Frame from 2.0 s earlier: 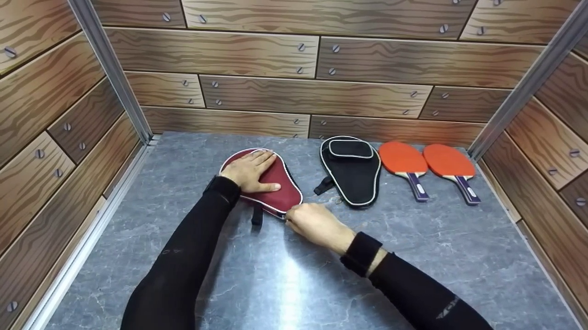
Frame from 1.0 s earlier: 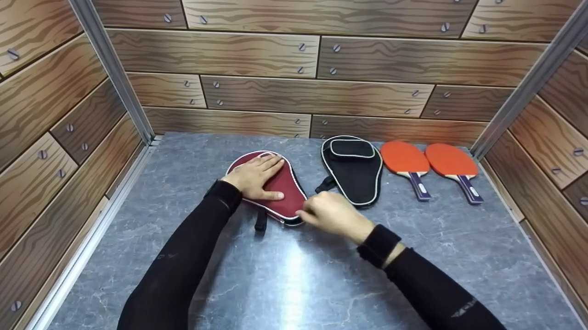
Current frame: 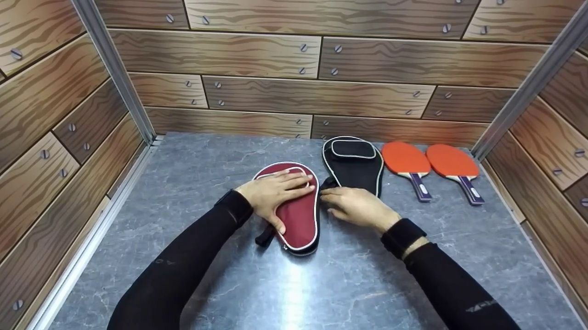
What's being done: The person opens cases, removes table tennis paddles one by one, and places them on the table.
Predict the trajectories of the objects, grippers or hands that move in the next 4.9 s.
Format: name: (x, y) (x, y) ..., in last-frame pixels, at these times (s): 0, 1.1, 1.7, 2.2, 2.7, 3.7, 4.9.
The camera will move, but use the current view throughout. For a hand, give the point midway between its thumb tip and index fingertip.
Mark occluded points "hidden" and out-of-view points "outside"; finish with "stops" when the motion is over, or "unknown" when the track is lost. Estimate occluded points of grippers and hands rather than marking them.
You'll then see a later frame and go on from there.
red paddle case with white piping: (291, 204) (291, 204) (287, 199) (282, 203) (277, 203) (271, 215) (273, 218)
left hand: (307, 214) (307, 224) (292, 208) (273, 200) (269, 194) (256, 222) (284, 235)
right hand: (333, 208) (333, 211) (334, 211) (336, 209) (334, 217) (343, 227) (346, 228)

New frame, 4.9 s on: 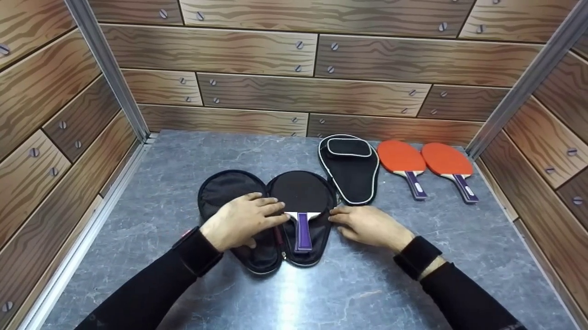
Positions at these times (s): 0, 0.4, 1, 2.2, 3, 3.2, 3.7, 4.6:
black paddle with purple handle: (300, 204) (300, 204) (299, 202) (299, 183) (286, 157) (274, 145) (242, 133) (193, 136)
left hand: (279, 233) (302, 234) (315, 245) (300, 198) (278, 165) (268, 156) (239, 145) (194, 145)

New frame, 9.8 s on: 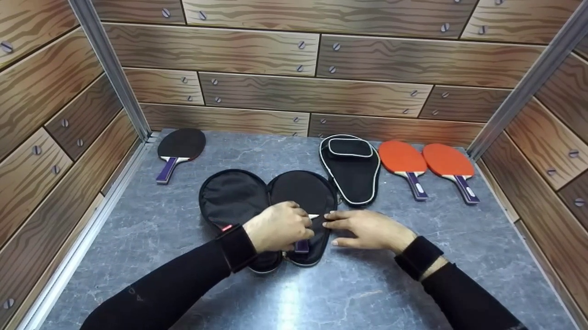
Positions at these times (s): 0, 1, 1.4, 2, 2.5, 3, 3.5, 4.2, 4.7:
black paddle with purple handle: (301, 205) (301, 203) (300, 200) (299, 195) (298, 188) (300, 176) (295, 171) (270, 148) (244, 148)
left hand: (308, 241) (311, 249) (310, 243) (311, 232) (313, 213) (304, 185) (292, 169) (267, 150) (247, 151)

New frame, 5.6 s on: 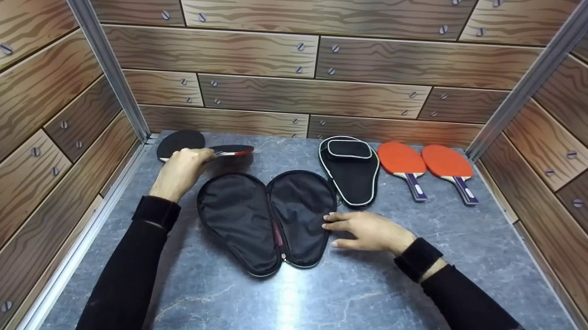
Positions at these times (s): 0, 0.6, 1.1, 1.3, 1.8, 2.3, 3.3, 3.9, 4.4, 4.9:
red paddle case with white piping: (268, 219) (268, 219) (268, 219) (268, 219) (268, 219) (268, 219) (273, 215) (283, 213) (288, 212) (291, 208)
left hand: (226, 167) (222, 178) (222, 180) (220, 182) (221, 173) (227, 178) (248, 165) (262, 160) (280, 178) (292, 184)

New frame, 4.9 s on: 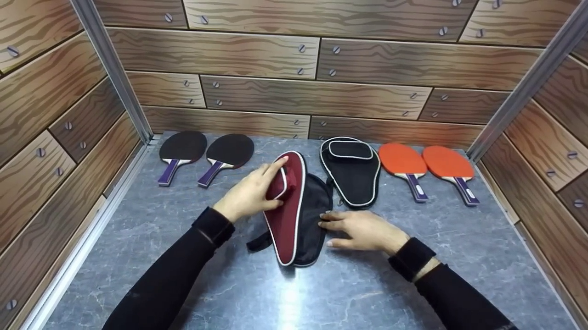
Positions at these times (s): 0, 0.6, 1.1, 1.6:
left hand: (293, 184) (293, 188) (296, 201) (300, 251)
right hand: (331, 237) (336, 234) (342, 227) (343, 224)

